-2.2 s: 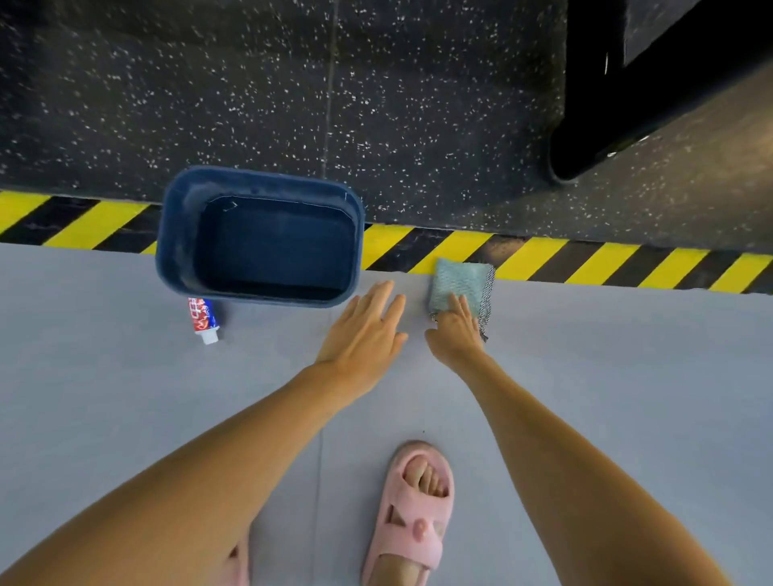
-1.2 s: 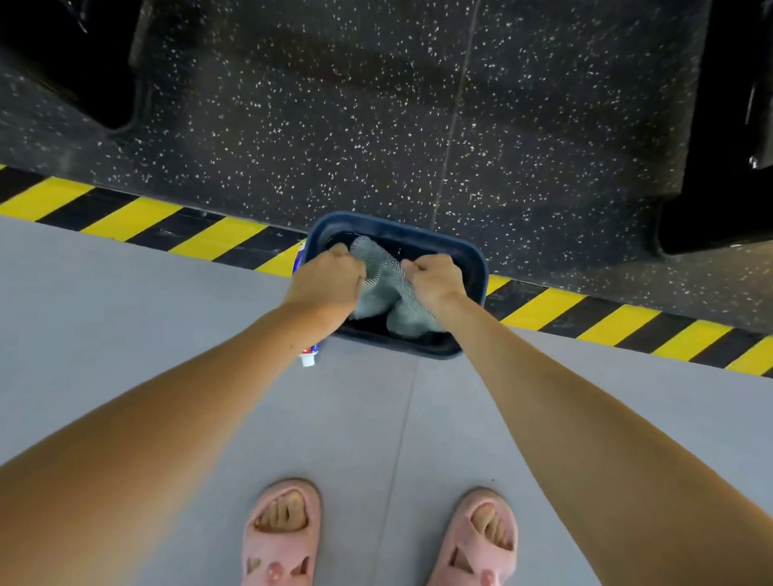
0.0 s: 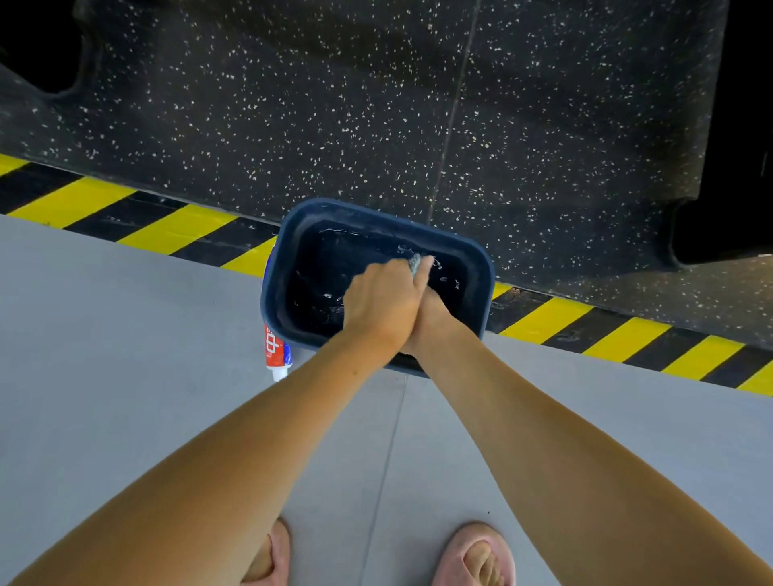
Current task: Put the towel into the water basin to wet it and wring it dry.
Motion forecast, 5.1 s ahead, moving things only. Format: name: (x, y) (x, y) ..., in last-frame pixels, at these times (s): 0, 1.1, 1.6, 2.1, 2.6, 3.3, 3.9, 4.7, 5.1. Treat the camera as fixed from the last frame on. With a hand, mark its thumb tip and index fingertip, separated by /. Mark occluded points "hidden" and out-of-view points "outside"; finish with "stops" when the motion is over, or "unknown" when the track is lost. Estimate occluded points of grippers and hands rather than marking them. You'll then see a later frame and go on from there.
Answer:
small teal towel: (414, 265) (382, 310) (428, 285) (383, 311) (389, 293) (383, 284) (378, 276) (390, 273) (385, 259)
left hand: (429, 251)/(405, 283) (336, 308)/(354, 283) (450, 276)/(426, 305) (393, 248)/(368, 266) (341, 309)/(373, 281) (428, 266)/(417, 289) (349, 283)/(352, 250) (382, 272)/(394, 248) (390, 249)/(375, 202)
right hand: (407, 274)/(384, 282) (381, 314)/(389, 287) unknown

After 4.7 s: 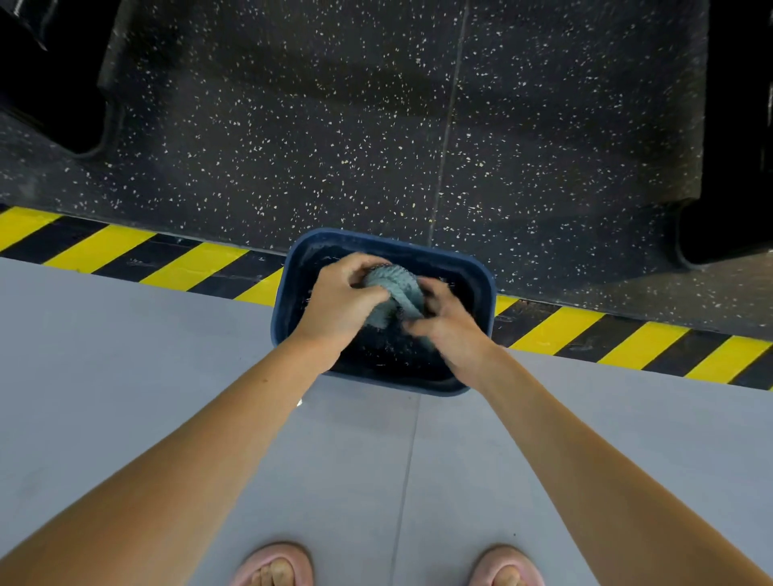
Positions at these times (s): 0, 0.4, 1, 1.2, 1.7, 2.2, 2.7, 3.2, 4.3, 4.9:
small teal towel: (393, 294) (387, 280) (400, 281) (387, 304) (408, 305) (401, 313) (394, 320) hidden (396, 328) (670, 481)
left hand: (384, 293)/(394, 270) (390, 272)/(373, 228) (399, 273)/(392, 246) (369, 291)/(376, 259) (374, 338)/(412, 264) (376, 305)/(370, 313) (384, 333)/(381, 323) (379, 308)/(381, 302) (396, 327)/(400, 313) unknown
right hand: (398, 328)/(400, 285) (405, 327)/(408, 338) (383, 314)/(383, 329) (391, 325)/(375, 329) (385, 330)/(371, 317) (382, 321)/(396, 315) (413, 315)/(409, 313) (398, 336)/(399, 336) (399, 351)/(388, 273) (632, 388)/(696, 374)

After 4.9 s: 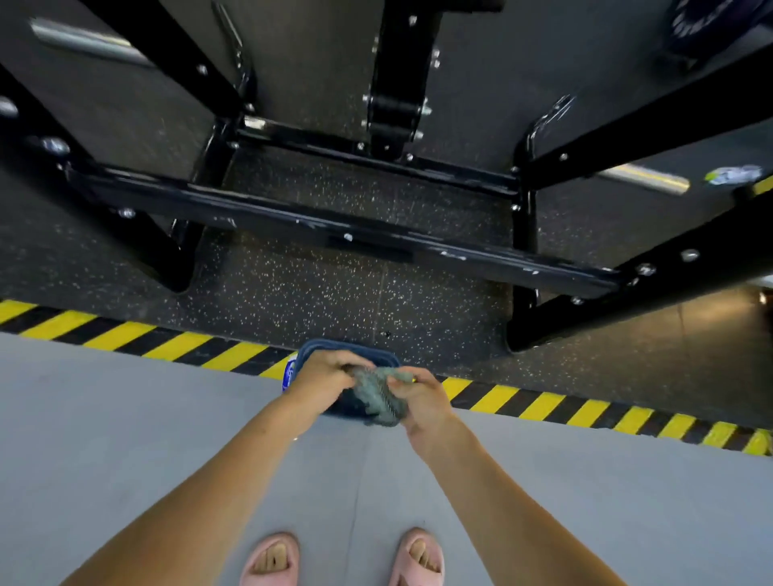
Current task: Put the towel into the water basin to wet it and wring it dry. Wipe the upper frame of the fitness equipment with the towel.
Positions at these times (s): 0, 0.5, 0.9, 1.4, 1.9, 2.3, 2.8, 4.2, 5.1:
right hand: (384, 384)/(388, 381) outside unknown

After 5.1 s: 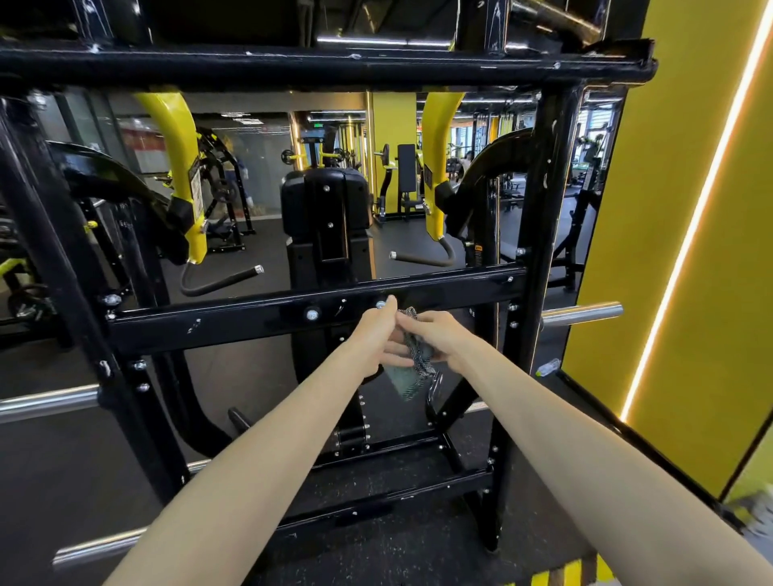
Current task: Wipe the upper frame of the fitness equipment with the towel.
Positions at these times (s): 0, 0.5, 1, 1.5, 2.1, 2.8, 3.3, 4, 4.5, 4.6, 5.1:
small teal towel: (411, 360) (399, 346) (393, 338) (398, 332) (481, 291) (730, 96) (710, 58) (641, 3) (616, 18) (618, 9) outside
left hand: (395, 300)/(406, 321) (404, 338)/(403, 336) (388, 322)/(393, 320) (368, 332)/(375, 330) (466, 291)/(469, 277) (734, 111)/(753, 66) (704, 50)/(716, 40) (637, 8)/outside (611, 13)/(621, 11) outside/(625, 1) outside
right hand: (393, 316)/(395, 330) (406, 319)/(391, 319) (427, 316)/(384, 343) (440, 339)/(420, 324) (483, 293)/(498, 284) (736, 87)/(722, 91) (712, 51)/(701, 60) (640, 69)/(625, 74) (615, 48)/(607, 45) (608, 39)/(597, 31) (613, 3)/outside

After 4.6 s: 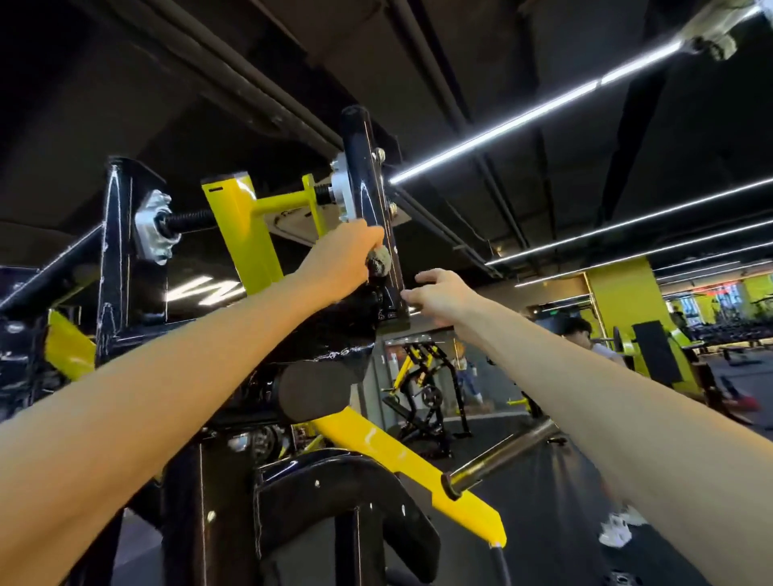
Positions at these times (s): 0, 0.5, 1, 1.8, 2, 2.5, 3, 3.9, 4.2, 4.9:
small teal towel: (378, 261) (386, 233) (372, 200) (363, 138) (360, 105) (378, 121) (374, 122) (373, 147) (376, 158) (385, 196)
left hand: (356, 256)/(371, 252) (372, 225)/(390, 216) (364, 199)/(376, 187) (353, 133)/(367, 122) (348, 103)/(363, 96) (376, 111)/(382, 111) (371, 116)/(380, 110) (368, 146)/(378, 143) (371, 162)/(379, 155) (377, 199)/(386, 189)
right hand: (399, 297)/(412, 281) (411, 242)/(400, 235) (373, 228)/(385, 205) (348, 216)/(376, 186) (346, 217)/(377, 185) (348, 209)/(375, 185) (351, 209)/(378, 185) (351, 204)/(381, 199) (366, 210)/(374, 203) (399, 228)/(392, 242)

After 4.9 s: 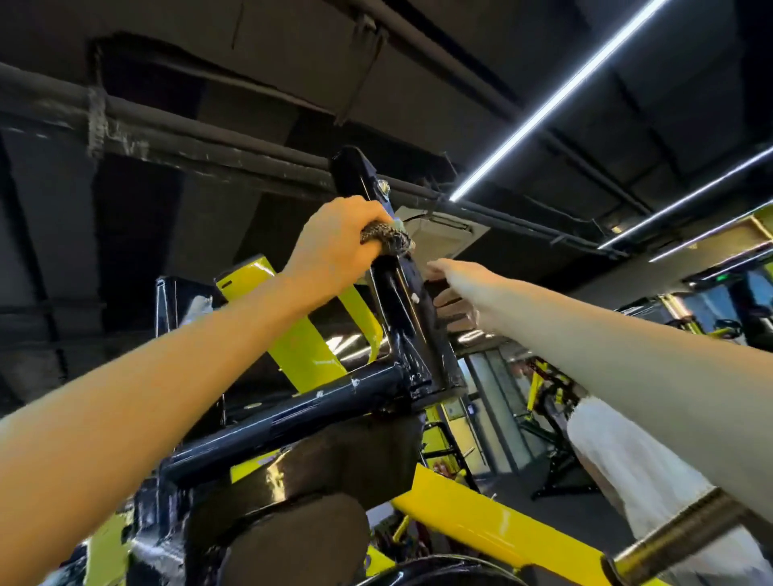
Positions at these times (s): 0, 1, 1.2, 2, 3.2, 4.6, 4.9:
small teal towel: (386, 237) (389, 302) (380, 294) (455, 353) (472, 409) (359, 197) (372, 218)
left hand: (377, 243)/(385, 228) (388, 318)/(385, 298) (377, 307)/(379, 288) (452, 335)/(468, 324) (460, 400)/(479, 391) (346, 204)/(365, 183) (350, 215)/(373, 198)
right hand: (422, 267)/(418, 286) (415, 286)/(413, 306) (425, 289)/(420, 309) (452, 281)/(430, 312) (465, 289)/(428, 325) (369, 252)/(376, 259) (374, 246)/(376, 255)

